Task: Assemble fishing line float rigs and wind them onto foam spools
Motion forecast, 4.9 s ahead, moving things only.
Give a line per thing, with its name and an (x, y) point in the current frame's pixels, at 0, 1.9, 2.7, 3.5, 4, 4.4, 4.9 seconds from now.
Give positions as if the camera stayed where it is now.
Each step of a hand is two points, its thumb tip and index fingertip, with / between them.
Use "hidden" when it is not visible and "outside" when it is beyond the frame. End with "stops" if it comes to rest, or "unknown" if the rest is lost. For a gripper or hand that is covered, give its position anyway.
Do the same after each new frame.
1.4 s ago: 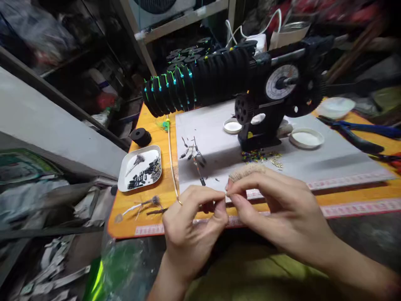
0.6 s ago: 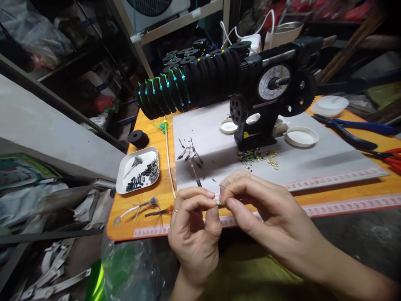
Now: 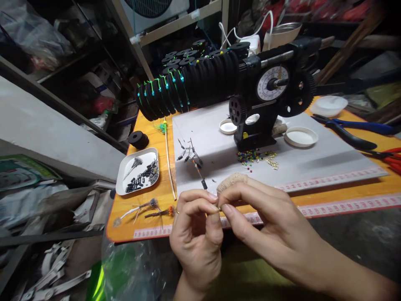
fishing line rig with black sinker and orange beads: (202, 181) (210, 168) (201, 173) (201, 176) (205, 176) stops
left hand: (215, 210)/(217, 213) (200, 204)/(204, 196) (189, 203)/(193, 203) (183, 204)/(186, 206) stops
right hand: (227, 210)/(224, 217) (226, 201)/(224, 204) (213, 201)/(210, 204) (205, 205)/(204, 205) (210, 202)/(211, 206) (214, 205)/(212, 207) (212, 206)/(212, 206)

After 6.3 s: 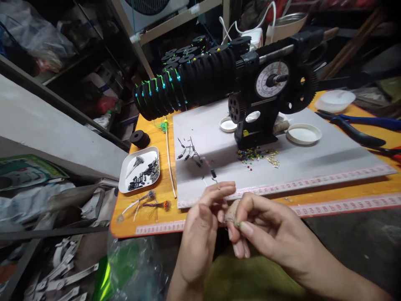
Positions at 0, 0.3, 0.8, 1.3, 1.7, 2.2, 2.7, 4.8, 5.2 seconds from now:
red-handled scissors: (393, 155) (393, 155) (393, 155) (393, 155) (393, 155) (393, 155) (393, 155) (284, 271) (272, 263)
fishing line rig with black sinker and orange beads: (212, 171) (204, 193) (195, 183) (202, 187) (199, 171) (206, 171) (208, 172) (204, 182) (202, 182)
left hand: (207, 200)/(233, 192) (217, 203)/(229, 212) (210, 188)/(222, 192) (220, 210)/(235, 219) (224, 211)/(226, 183) (231, 241)/(250, 247) (211, 238)/(229, 269) (225, 212)/(244, 219) (221, 214)/(237, 220)
right hand: (235, 222)/(241, 232) (233, 229)/(241, 237) (233, 235)/(241, 244) (232, 241)/(241, 245) (247, 215)/(236, 215) (247, 219)/(245, 224) (244, 236)/(231, 233) (277, 282)/(250, 253) (267, 273)/(246, 261)

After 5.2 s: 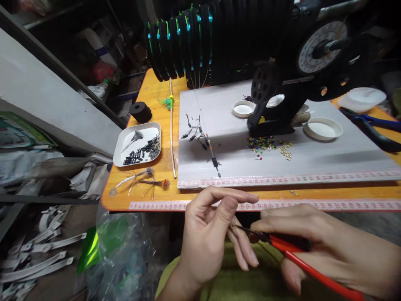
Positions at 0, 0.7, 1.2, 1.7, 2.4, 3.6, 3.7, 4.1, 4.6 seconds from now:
fishing line rig with black sinker and orange beads: (214, 161) (211, 159) (214, 154) (225, 142) (216, 144) (188, 146) stops
fishing line rig with black sinker and orange beads: hidden hidden hidden hidden (202, 139) (191, 171) (196, 170) (204, 166) (205, 150)
left hand: (232, 196)/(249, 204) (229, 198)/(243, 209) (246, 207)/(240, 197) (229, 199)/(242, 219) (189, 84)/(184, 86) (198, 203)/(218, 212) (207, 225)/(215, 232) (124, 175)/(140, 170) (140, 153)/(141, 156)

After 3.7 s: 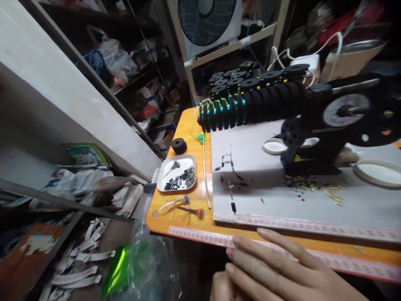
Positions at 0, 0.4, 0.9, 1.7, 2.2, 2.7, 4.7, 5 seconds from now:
fishing line rig with black sinker and orange beads: (232, 204) (241, 201) (240, 185) (241, 192) (237, 195) (246, 188) stops
left hand: (248, 267)/(257, 280) (173, 201)/(183, 197) (179, 181)/(181, 183) (251, 253)/(250, 258) (255, 258)/(252, 258) (248, 257)/(239, 244) unknown
right hand: (273, 287)/(238, 273) (252, 262)/(237, 273) (249, 246)/(241, 255) (267, 269)/(276, 281) (271, 277)/(277, 288) (266, 256)/(260, 269) (331, 240)/(318, 240) (308, 260)/(289, 251)

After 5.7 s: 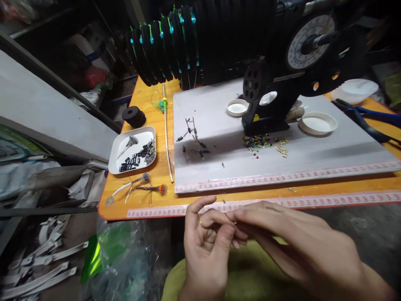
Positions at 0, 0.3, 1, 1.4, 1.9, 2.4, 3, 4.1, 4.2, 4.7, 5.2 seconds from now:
fishing line rig with black sinker and orange beads: (201, 154) (192, 154) (199, 167) (200, 166) (206, 166) (203, 144) (203, 143) (210, 172) (207, 172) (208, 168) (207, 168)
small metal swivel: (234, 223) (232, 225) (232, 223) (232, 222) hidden hidden hidden (230, 205) (229, 204) stops
left hand: (226, 223)/(213, 202) (225, 229)/(216, 220) (222, 221)/(230, 220) (230, 223)/(220, 216) (228, 228)/(227, 213) (215, 208)/(217, 203) (247, 214)/(246, 218) (236, 203)/(234, 206) (230, 203)/(230, 204) (229, 204)/(228, 204) (235, 206)/(231, 206)
right hand: (256, 231)/(235, 220) (248, 222)/(232, 220) (249, 227)/(247, 237) (237, 221)/(239, 213) (234, 212)/(239, 210) (246, 199)/(240, 199) (242, 197)/(241, 193) (260, 230)/(258, 233) (253, 222)/(251, 229) (239, 215)/(245, 226) (237, 206)/(240, 218)

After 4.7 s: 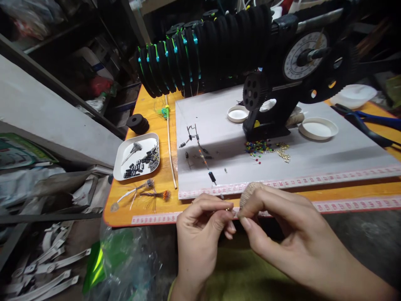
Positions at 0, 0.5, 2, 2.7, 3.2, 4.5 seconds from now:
fishing line rig with black sinker and orange beads: (211, 175) (210, 175) (206, 173) (195, 175) (198, 170) (198, 171)
left hand: (233, 210)/(232, 210) (239, 213)/(235, 212) (231, 197)/(238, 198) (215, 195)/(223, 197) (220, 191)/(229, 194) (217, 193)/(223, 190)
right hand: (243, 221)/(250, 233) (241, 213)/(244, 225) (254, 195)/(255, 193) (249, 200)/(247, 202) (245, 202)/(229, 201) (231, 188)/(228, 197)

